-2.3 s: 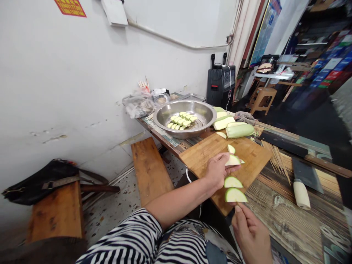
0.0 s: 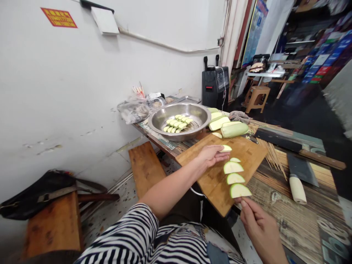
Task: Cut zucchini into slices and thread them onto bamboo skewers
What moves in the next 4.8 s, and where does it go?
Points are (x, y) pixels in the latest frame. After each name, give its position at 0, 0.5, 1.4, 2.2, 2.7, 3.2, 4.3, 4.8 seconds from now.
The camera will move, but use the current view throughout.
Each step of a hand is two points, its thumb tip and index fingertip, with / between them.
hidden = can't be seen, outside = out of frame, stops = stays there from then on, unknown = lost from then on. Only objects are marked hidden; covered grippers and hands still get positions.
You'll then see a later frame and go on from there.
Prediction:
bamboo skewer with zucchini slices: (237, 180) (237, 180) (237, 176) (239, 148) (197, 116) (171, 127) (170, 130) (170, 130)
half-moon zucchini slice: (233, 167) (234, 168) (235, 165) (236, 139) (198, 116) hidden hidden hidden
half-moon zucchini slice: (225, 148) (229, 151) (232, 156) (230, 127) (190, 111) hidden hidden hidden
small zucchini end slice: (235, 159) (235, 159) (235, 159) (235, 159) (235, 159) (235, 159) (233, 159) (250, 148)
left hand: (224, 148)/(226, 147) (227, 150)/(228, 149) (230, 156)/(231, 156) (201, 153)/(204, 144) (187, 161)/(193, 155) (192, 167)/(197, 162) (210, 151)/(214, 150) (222, 136)/(222, 136)
right hand: (241, 203)/(235, 201) (241, 203)/(235, 202) (239, 198)/(234, 195) (242, 176)/(240, 173) (208, 127)/(210, 129) (178, 129)/(180, 128) (234, 161)/(234, 159) (286, 140)/(286, 137)

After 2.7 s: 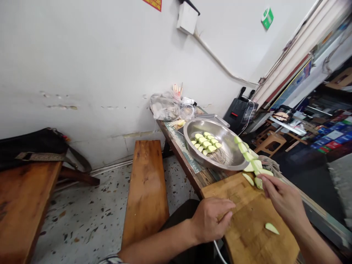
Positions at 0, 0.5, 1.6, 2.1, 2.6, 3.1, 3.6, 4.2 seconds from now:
bamboo skewer with zucchini slices: (250, 158) (201, 146) (199, 149) stops
small zucchini end slice: (272, 228) (272, 228) (271, 226) (299, 224) stops
green zucchini half: (271, 184) (271, 184) (271, 184) (271, 184) (274, 184) (276, 186) (269, 183) (264, 182)
left hand: (231, 215)/(240, 209) (225, 218)/(234, 215) (249, 205)/(252, 205) (259, 187)/(256, 185) (277, 194)/(282, 182) (277, 194)/(288, 182) (275, 194)/(276, 181) (275, 192)/(272, 178)
right hand: (263, 179)/(257, 178) (209, 153)/(210, 152) (269, 227)/(265, 222) (331, 228)/(328, 222) (351, 262)/(350, 258) outside unknown

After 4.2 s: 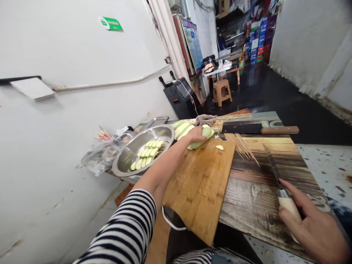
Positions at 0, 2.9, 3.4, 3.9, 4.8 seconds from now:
cleaver with white handle: (279, 183) (206, 168) (203, 169) (201, 169) (195, 168)
green zucchini half: (201, 136) (191, 195) (190, 196) stops
left hand: (207, 138)/(203, 129) (202, 183)/(207, 177) (202, 183)/(206, 178) (202, 185)/(203, 181) (201, 184)/(200, 183)
right hand: (283, 205)/(280, 182) (222, 180)/(221, 179) (220, 183)/(217, 182) unknown

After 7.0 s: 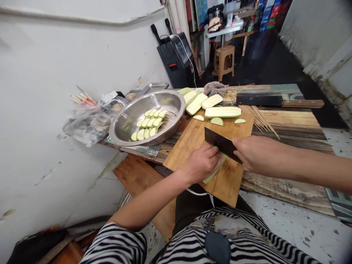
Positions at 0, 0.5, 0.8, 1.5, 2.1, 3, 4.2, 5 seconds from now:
cleaver with white handle: (222, 144) (224, 137) (233, 113) (226, 147) (220, 150) (217, 151) (214, 153) (210, 155)
left hand: (223, 159)/(220, 157) (224, 160)/(220, 158) (222, 162)/(219, 160) (221, 162)/(219, 159) (222, 163)/(220, 160) (220, 163)/(214, 165) (218, 170)/(212, 167) (215, 170)/(210, 168)
right hand: (238, 152)/(239, 156) (235, 143)/(237, 145) (243, 118)/(245, 121) (243, 156)/(242, 157) (234, 159)/(233, 163) (236, 162)/(233, 164) (226, 162)/(228, 163) (227, 166)/(226, 167)

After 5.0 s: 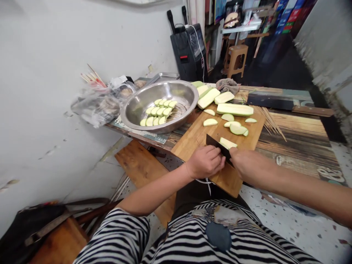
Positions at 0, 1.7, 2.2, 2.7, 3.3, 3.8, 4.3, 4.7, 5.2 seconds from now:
cleaver with white handle: (220, 148) (231, 145) (224, 145) (226, 145) (224, 145) (222, 149) (222, 147) (220, 151) (227, 121)
green zucchini half: (219, 162) (225, 156) (223, 158) (221, 160) (221, 161) (219, 162) stops
left hand: (224, 162)/(219, 160) (226, 162)/(226, 155) unknown
right hand: (236, 159)/(235, 161) (249, 155)/(247, 157) (239, 155)/(239, 156) (243, 156)/(242, 157) (239, 155)/(240, 157) (236, 161)/(234, 161) (238, 157)/(239, 160) (233, 163)/(232, 164) (237, 127)/(241, 131)

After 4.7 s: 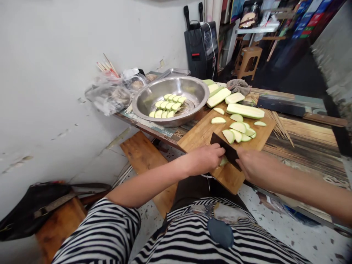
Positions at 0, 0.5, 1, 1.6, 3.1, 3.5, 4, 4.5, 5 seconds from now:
cleaver with white handle: (226, 150) (236, 120) (240, 131) (235, 148) (225, 148) (228, 147) (227, 149) (226, 149) (223, 136)
left hand: (220, 162)/(217, 162) (220, 163)/(221, 160) (224, 161)/(226, 157) (224, 159)/(223, 157) (222, 159)/(221, 157) stops
right hand: (239, 162)/(238, 163) (246, 127)/(249, 132) (253, 138)/(258, 144) (253, 161)/(250, 161) (236, 159)/(237, 160) (243, 156)/(245, 160) (243, 160)/(243, 163) (240, 160)/(242, 162) (234, 143)/(238, 145)

